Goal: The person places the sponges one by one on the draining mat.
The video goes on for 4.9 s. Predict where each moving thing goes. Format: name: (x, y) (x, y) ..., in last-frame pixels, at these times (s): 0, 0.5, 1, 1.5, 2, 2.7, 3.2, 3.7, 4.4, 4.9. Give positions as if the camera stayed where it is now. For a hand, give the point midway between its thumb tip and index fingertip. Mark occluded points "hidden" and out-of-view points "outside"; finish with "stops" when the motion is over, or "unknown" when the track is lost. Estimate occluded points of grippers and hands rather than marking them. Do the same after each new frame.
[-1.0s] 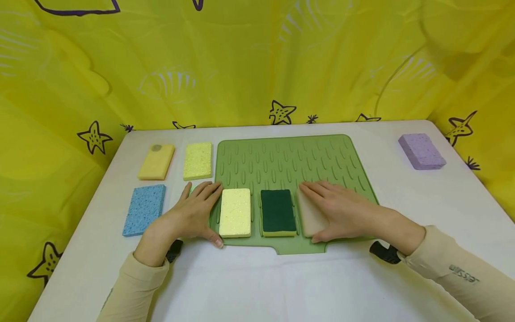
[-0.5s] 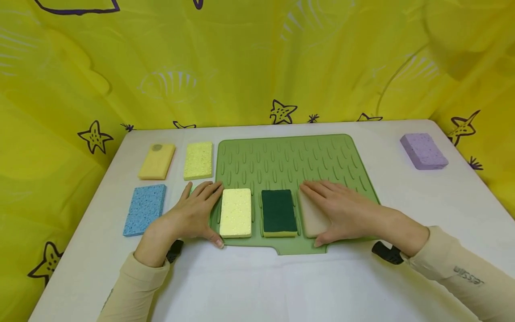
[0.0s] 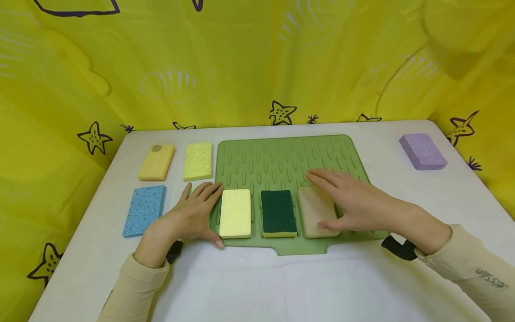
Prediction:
purple sponge: (423, 151) (423, 151) (423, 151) (423, 151) (423, 151) (423, 151) (420, 150) (420, 150) (418, 150) (410, 152)
right hand: (315, 200) (330, 179) (357, 165) (379, 158) (399, 151) (407, 149) (410, 145) (413, 142) (413, 142) (405, 143)

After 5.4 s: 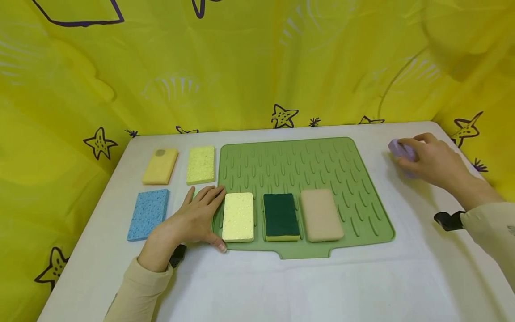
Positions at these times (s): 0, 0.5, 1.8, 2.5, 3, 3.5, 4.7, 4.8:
purple sponge: (406, 157) (398, 164) (371, 194) (357, 205) (357, 208) stops
right hand: (404, 149) (395, 157) (368, 186) (353, 196) (349, 201) (352, 199) (380, 215) (379, 215)

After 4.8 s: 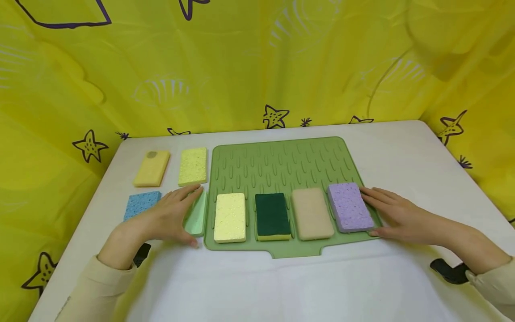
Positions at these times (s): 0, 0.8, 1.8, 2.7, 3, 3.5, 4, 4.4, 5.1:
mint green sponge: (192, 213) (192, 213) (201, 189) (236, 169) (249, 164) (265, 162) (287, 159) (303, 157) (320, 156)
left hand: (204, 215) (201, 211) (212, 197) (249, 176) (262, 169) (275, 171) (296, 167) (312, 163) (330, 162)

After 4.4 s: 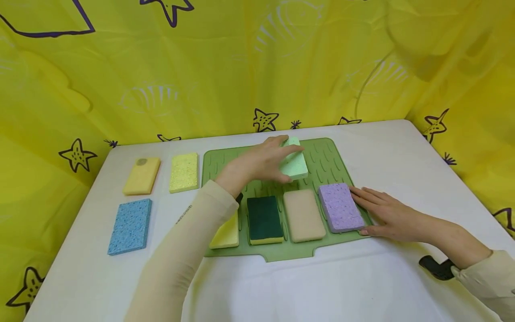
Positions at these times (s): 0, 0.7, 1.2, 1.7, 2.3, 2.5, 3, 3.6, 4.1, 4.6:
mint green sponge: (293, 159) (310, 157) (319, 157) (324, 157) (323, 159) stops
left hand: (302, 165) (319, 163) (329, 161) (335, 163) (331, 167) (331, 163) (323, 153) (286, 148) (247, 148) (214, 154)

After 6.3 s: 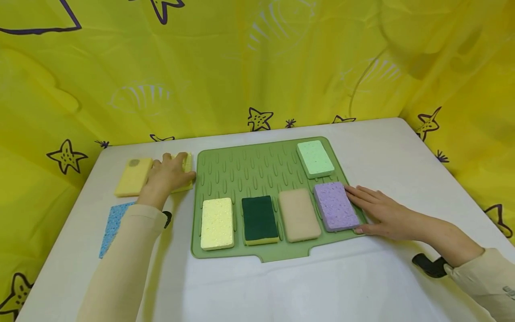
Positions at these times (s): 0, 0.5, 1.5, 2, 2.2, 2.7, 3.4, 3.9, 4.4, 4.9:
pale yellow porous sponge: (178, 173) (178, 172) (192, 164) (207, 159) (214, 159) (235, 161) (264, 163) (277, 165) (282, 164) (284, 166)
left hand: (193, 163) (192, 163) (204, 152) (220, 146) (228, 147) (249, 148) (280, 150) (292, 154) (295, 154) (298, 159)

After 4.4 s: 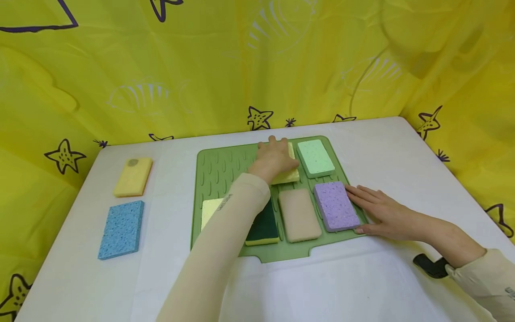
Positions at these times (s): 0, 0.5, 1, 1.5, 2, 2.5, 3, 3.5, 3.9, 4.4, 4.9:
left hand: (295, 153) (298, 159) (290, 154) (281, 150) (263, 153) (246, 163) (221, 174) (189, 185) (172, 196) (154, 206) (150, 220)

